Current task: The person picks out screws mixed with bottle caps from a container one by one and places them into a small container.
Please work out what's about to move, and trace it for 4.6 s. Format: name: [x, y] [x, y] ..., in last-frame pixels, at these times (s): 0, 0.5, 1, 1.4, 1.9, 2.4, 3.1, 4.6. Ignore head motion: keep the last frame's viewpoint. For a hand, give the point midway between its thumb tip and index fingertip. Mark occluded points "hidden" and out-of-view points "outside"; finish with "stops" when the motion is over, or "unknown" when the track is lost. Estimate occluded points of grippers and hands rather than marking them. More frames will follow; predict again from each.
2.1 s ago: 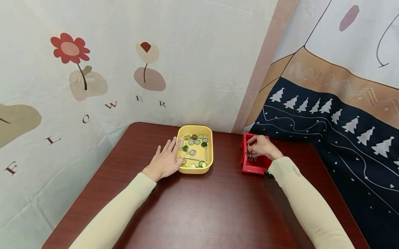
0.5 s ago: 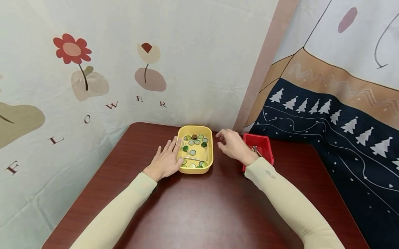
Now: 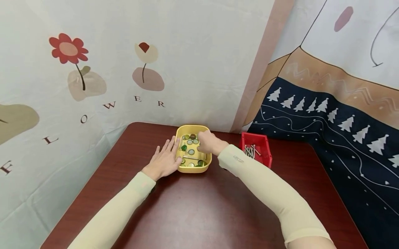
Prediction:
long silver screw: hidden hidden hidden hidden [197, 143] [201, 144] [219, 148] [250, 150]
right hand: [194, 146] [188, 149] [188, 153] [186, 153] [190, 148] [195, 146] [210, 146] [244, 146]

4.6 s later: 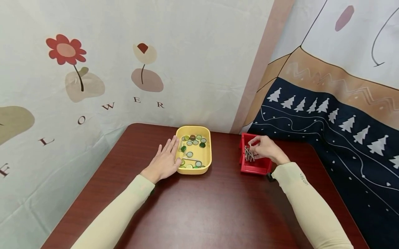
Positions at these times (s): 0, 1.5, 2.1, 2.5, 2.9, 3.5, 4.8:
right hand: [244, 147] [240, 150] [243, 143] [238, 139] [224, 141] [205, 147] [181, 161]

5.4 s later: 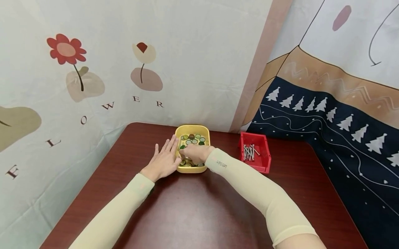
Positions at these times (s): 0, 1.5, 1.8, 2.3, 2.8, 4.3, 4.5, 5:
long silver screw: hidden [196, 146] [204, 146] [219, 149] [233, 148] [248, 145] [247, 146] [247, 149]
right hand: [182, 160] [188, 148] [196, 146] [211, 145] [226, 142] [240, 140] [240, 142] [240, 138]

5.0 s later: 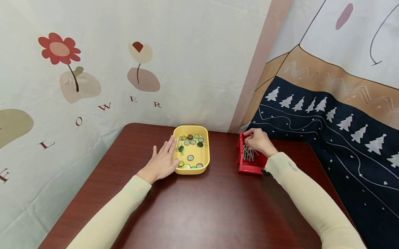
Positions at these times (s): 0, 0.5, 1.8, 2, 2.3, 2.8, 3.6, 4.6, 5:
long silver screw: hidden hidden hidden hidden hidden [191, 145] [203, 149] [239, 148] [247, 147]
right hand: [239, 138] [218, 135] [181, 153] [185, 155] [185, 154] [183, 147] [192, 147] [229, 141] [237, 139]

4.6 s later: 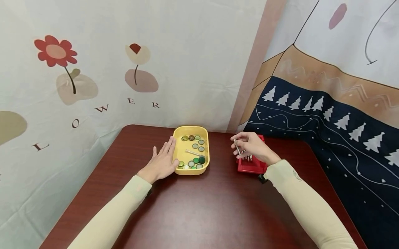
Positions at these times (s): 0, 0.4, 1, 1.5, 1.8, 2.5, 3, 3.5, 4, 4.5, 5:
long silver screw: [238, 148] [245, 148] [246, 147] [245, 147] [244, 147] hidden hidden hidden hidden hidden hidden
right hand: [228, 141] [236, 140] [238, 140] [236, 141] [236, 140] [235, 135] [216, 141] [195, 148] [182, 151] stops

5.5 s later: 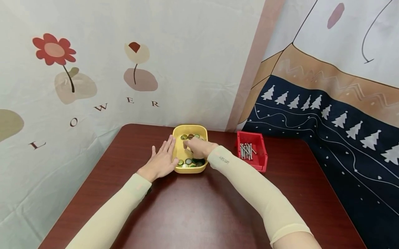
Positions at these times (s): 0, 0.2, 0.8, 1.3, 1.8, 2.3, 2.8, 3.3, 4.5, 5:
long silver screw: [191, 150] [191, 149] [192, 147] [198, 146] [205, 151] [211, 154] [223, 155] [234, 152] [245, 146] [243, 147]
right hand: [181, 151] [181, 150] [184, 148] [190, 146] [194, 148] [202, 150] [214, 151] [226, 146] [239, 141] [237, 141]

